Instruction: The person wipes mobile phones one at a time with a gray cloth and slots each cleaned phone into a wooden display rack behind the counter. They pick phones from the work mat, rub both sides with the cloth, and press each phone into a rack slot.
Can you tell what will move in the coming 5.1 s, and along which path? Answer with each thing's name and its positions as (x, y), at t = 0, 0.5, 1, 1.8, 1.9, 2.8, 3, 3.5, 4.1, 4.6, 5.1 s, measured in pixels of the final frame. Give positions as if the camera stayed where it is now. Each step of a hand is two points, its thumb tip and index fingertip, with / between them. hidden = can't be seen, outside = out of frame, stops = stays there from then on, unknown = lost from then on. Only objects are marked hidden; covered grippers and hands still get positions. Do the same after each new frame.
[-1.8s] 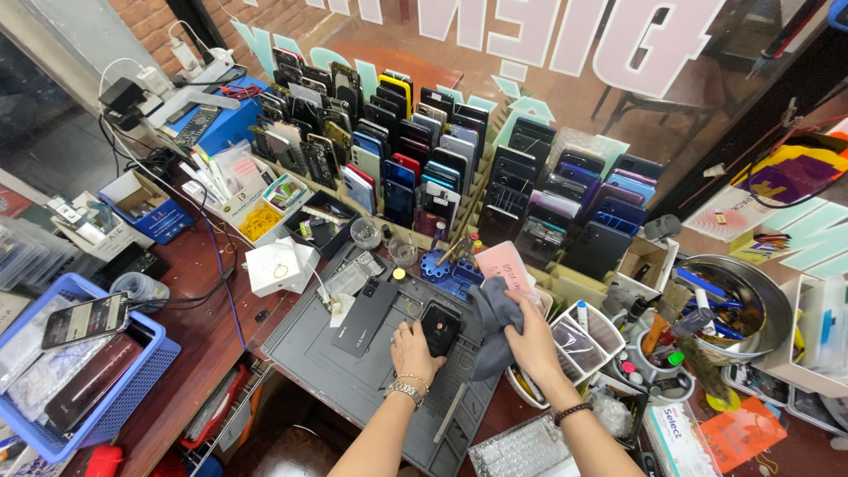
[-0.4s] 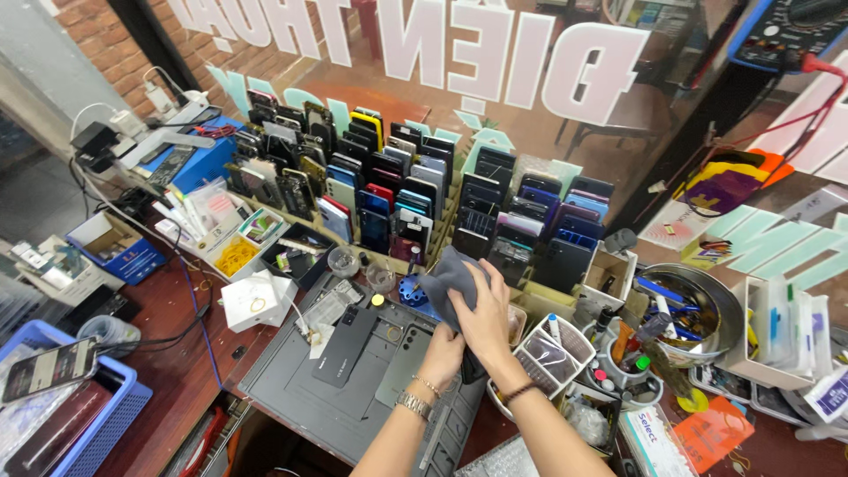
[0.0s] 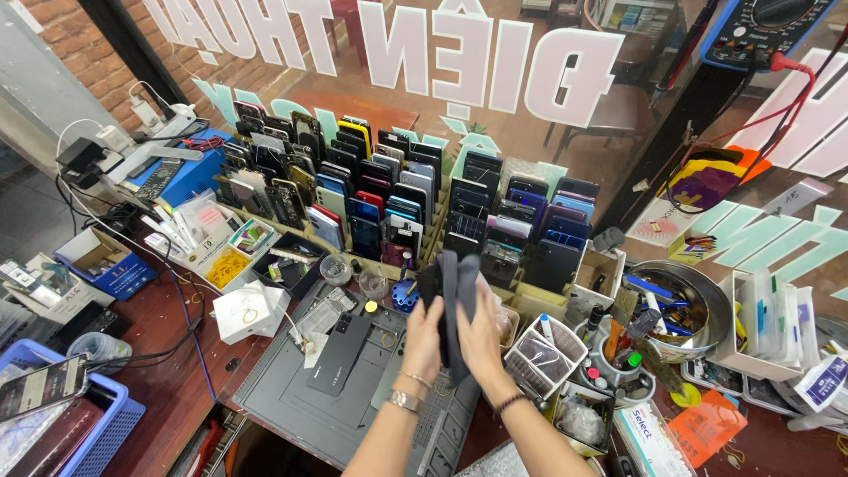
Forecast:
gray cloth: (457, 302) (448, 303) (443, 358) (460, 416) (460, 416) (460, 416) (460, 416) (430, 378) (473, 345) (467, 353) (459, 356)
black phone back: (431, 288) (422, 287) (392, 280) (557, 272) (554, 279) (548, 284) (549, 274) stops
gray-green phone back: (390, 379) (390, 379) (390, 379) (390, 379) (390, 379) (390, 379) (390, 379) (401, 355) (409, 359) (378, 350) (380, 363)
left hand: (440, 299)/(447, 288) (432, 297)/(437, 286) (380, 271)/(379, 258) (536, 273)/(533, 247) (526, 288)/(526, 264) (506, 310)/(510, 307) (480, 308)/(484, 306) (411, 373)/(383, 350) (422, 388)/(390, 351) (397, 371)/(357, 341) (383, 371)/(365, 354)
right hand: (459, 302)/(470, 283) (447, 326)/(465, 293) (448, 343)/(474, 316) (582, 271)/(587, 254) (581, 280)/(586, 265) (569, 275)/(578, 263) (521, 293)/(523, 283) (443, 426)/(429, 382) (494, 336)/(492, 315) (487, 345)/(486, 323) (476, 346)/(475, 325)

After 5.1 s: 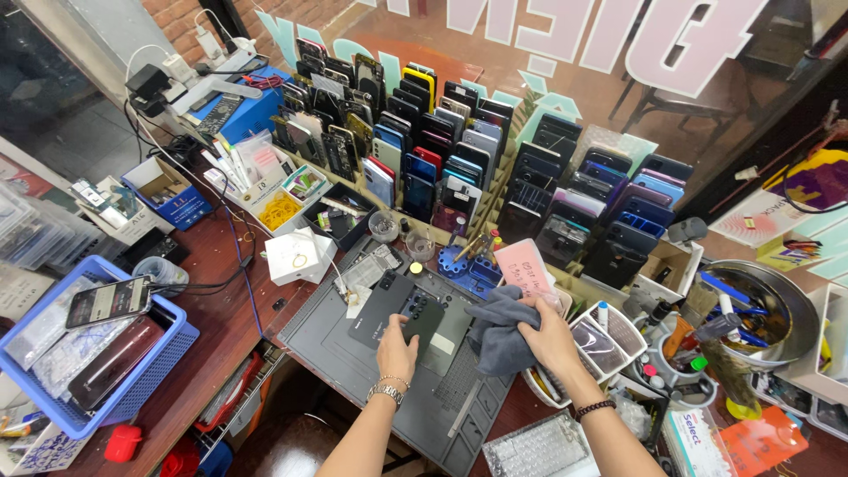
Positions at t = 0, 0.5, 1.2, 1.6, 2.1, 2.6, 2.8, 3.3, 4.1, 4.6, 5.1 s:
gray cloth: (501, 331) (489, 332) (504, 295) (509, 276) (481, 370) (495, 389) (495, 389) (495, 389) (495, 389) (470, 362) (503, 326)
gray-green phone back: (421, 327) (430, 321) (475, 294) (477, 286) (468, 267) (669, 260) (682, 262) (630, 286) (619, 284) (612, 282) (612, 282)
glossy dark blue phone back: (412, 303) (412, 303) (412, 303) (412, 303) (412, 303) (412, 303) (412, 303) (412, 303) (412, 303) (415, 324) (420, 317)
left hand: (420, 334)/(404, 315) (432, 314)/(427, 319) (458, 286)/(474, 280) (465, 279)/(479, 276) (457, 257)/(460, 248) (576, 275)/(570, 236) (572, 296)/(586, 270) (556, 332)/(566, 328) (502, 289)/(507, 281) (443, 333)/(427, 319) (428, 332)/(399, 308)
right hand: (519, 324)/(521, 303) (509, 326)/(503, 298) (515, 282)/(525, 256) (515, 275)/(516, 245) (491, 323)/(495, 297) (705, 261)/(705, 252) (716, 270)/(718, 262) (646, 288)/(645, 279) (582, 295)/(584, 285) (477, 390)/(469, 344) (517, 328)/(521, 309)

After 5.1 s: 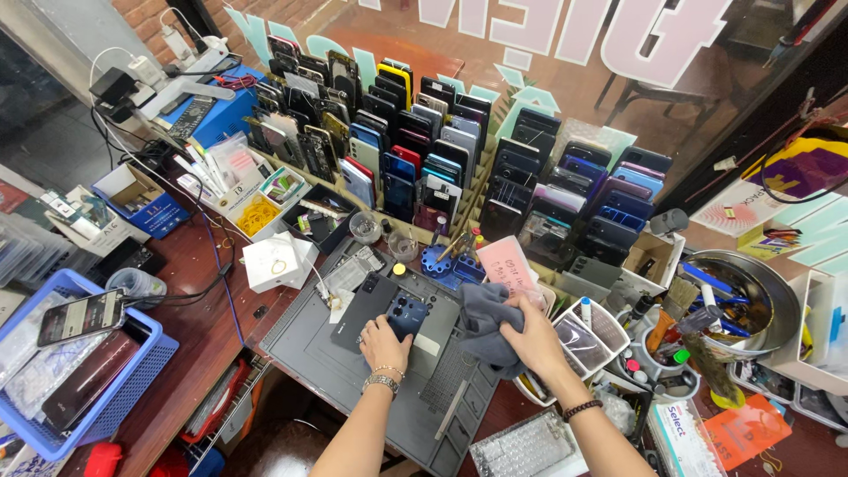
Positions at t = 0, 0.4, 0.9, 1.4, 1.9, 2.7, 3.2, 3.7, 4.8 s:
gray cloth: (486, 325) (459, 327) (487, 291) (443, 282) (466, 319) (565, 333) (565, 333) (565, 333) (479, 351)
glossy dark blue phone back: (403, 319) (422, 333) (444, 311) (437, 333) (397, 341) (643, 245) (624, 265) (613, 259) (604, 249)
left hand: (414, 332)/(384, 309) (430, 301)/(436, 293) (438, 298)/(450, 288) (444, 295)/(455, 285) (390, 333)/(398, 331) (555, 269)/(556, 264) (558, 305)/(571, 290) (552, 310)/(566, 296) (422, 297)/(410, 288)
right hand: (502, 325)/(506, 306) (485, 336)/(476, 297) (495, 300)/(495, 269) (466, 321)/(447, 277) (485, 346)/(474, 304) (696, 257)/(695, 248) (660, 269)/(658, 260) (639, 273)/(639, 261) (464, 372)/(469, 315)

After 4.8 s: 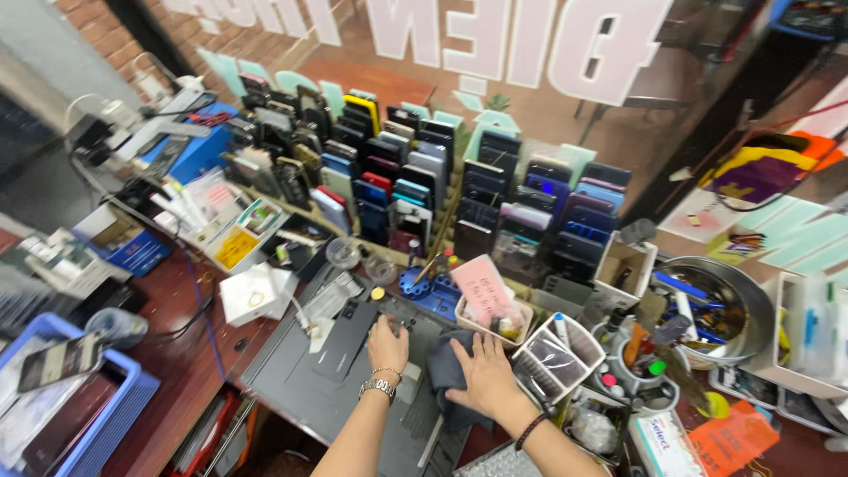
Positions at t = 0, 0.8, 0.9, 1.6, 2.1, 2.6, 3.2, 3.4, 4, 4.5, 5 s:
gray cloth: (448, 375) (415, 352) (415, 327) (456, 326) (436, 351) (491, 391) stops
gray-green phone back with sticker: (412, 360) (414, 309) (416, 296) (431, 328) (396, 297) (516, 311) (640, 281) (633, 291) (604, 281) (586, 374) (564, 396)
left hand: (405, 318)/(393, 310) (436, 332)/(436, 311) (439, 336)/(448, 318) (442, 335)/(443, 325) (411, 302)/(408, 297) (510, 327)/(518, 321) (539, 296)/(554, 274) (540, 302)/(555, 281) (579, 307)/(602, 293) (582, 320)/(592, 319) (556, 340)/(540, 338)
right hand: (449, 393)/(452, 334) (455, 357)/(446, 320) (428, 365)/(427, 335) (471, 298)/(469, 271) (444, 346)/(448, 318) (549, 297)/(543, 285) (675, 294)/(679, 282) (660, 325)/(658, 307) (618, 339)/(612, 313) (622, 321)/(613, 313) (555, 369)/(562, 360)

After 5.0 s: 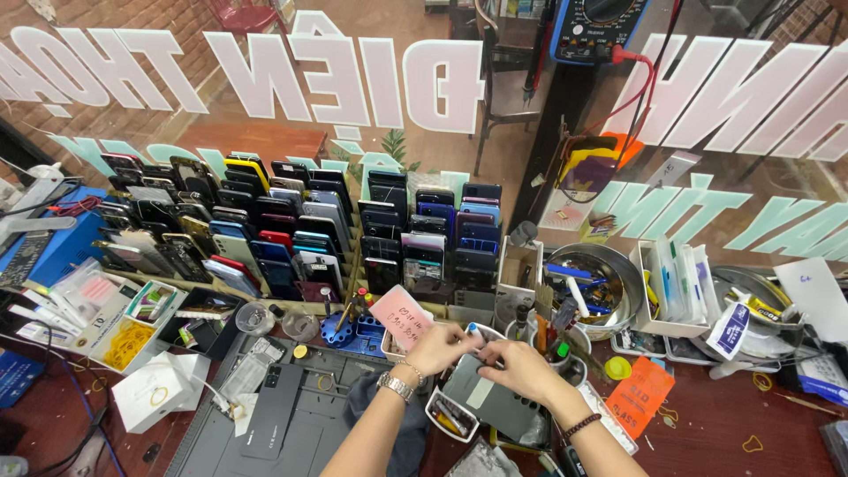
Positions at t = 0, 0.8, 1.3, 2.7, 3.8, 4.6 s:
gray-green phone back with sticker: (490, 395) (453, 311) (462, 327) (518, 324) (479, 291) (460, 307)
left hand: (477, 344)/(464, 347) (449, 315)/(458, 297) (462, 314)/(468, 304) (486, 322)/(481, 303) (471, 336)/(460, 312) (447, 313)/(441, 294)
right hand: (482, 372)/(487, 361) (493, 318)/(492, 305) (483, 303)/(485, 292) (540, 287)/(533, 276) (501, 269)/(494, 258) (474, 309)/(462, 295)

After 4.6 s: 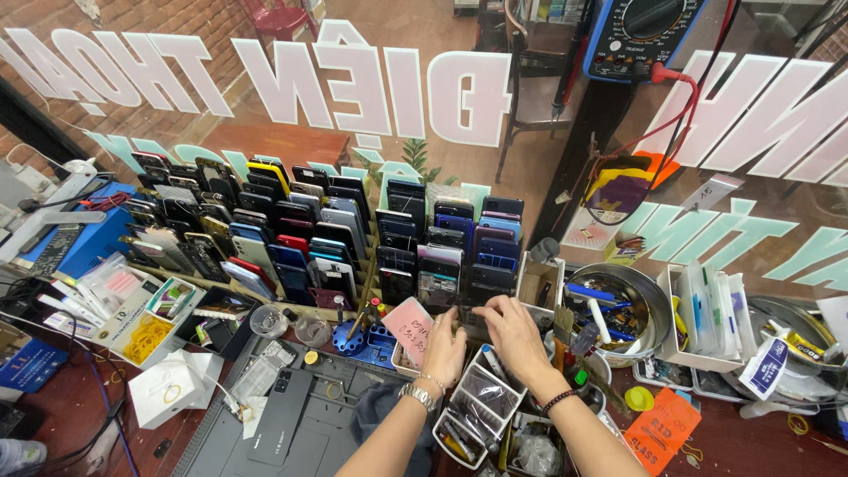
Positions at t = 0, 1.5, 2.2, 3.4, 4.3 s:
gray cloth: (382, 413) (390, 422) (342, 366) (381, 425) (381, 425)
gray-green phone back with sticker: (476, 322) (494, 309) (494, 309) (494, 309) hidden
dark gray phone back with white lettering: (280, 416) (282, 390) hidden (313, 350) (488, 315)
left hand: (462, 326)/(456, 306) (305, 386)/(266, 377) (339, 349)/(362, 343) (304, 319)/(313, 311) (465, 326)/(468, 309)
right hand: (489, 324)/(478, 310) (414, 447)/(389, 388) (351, 411)/(337, 364) (394, 371)/(399, 352) (525, 312)/(524, 300)

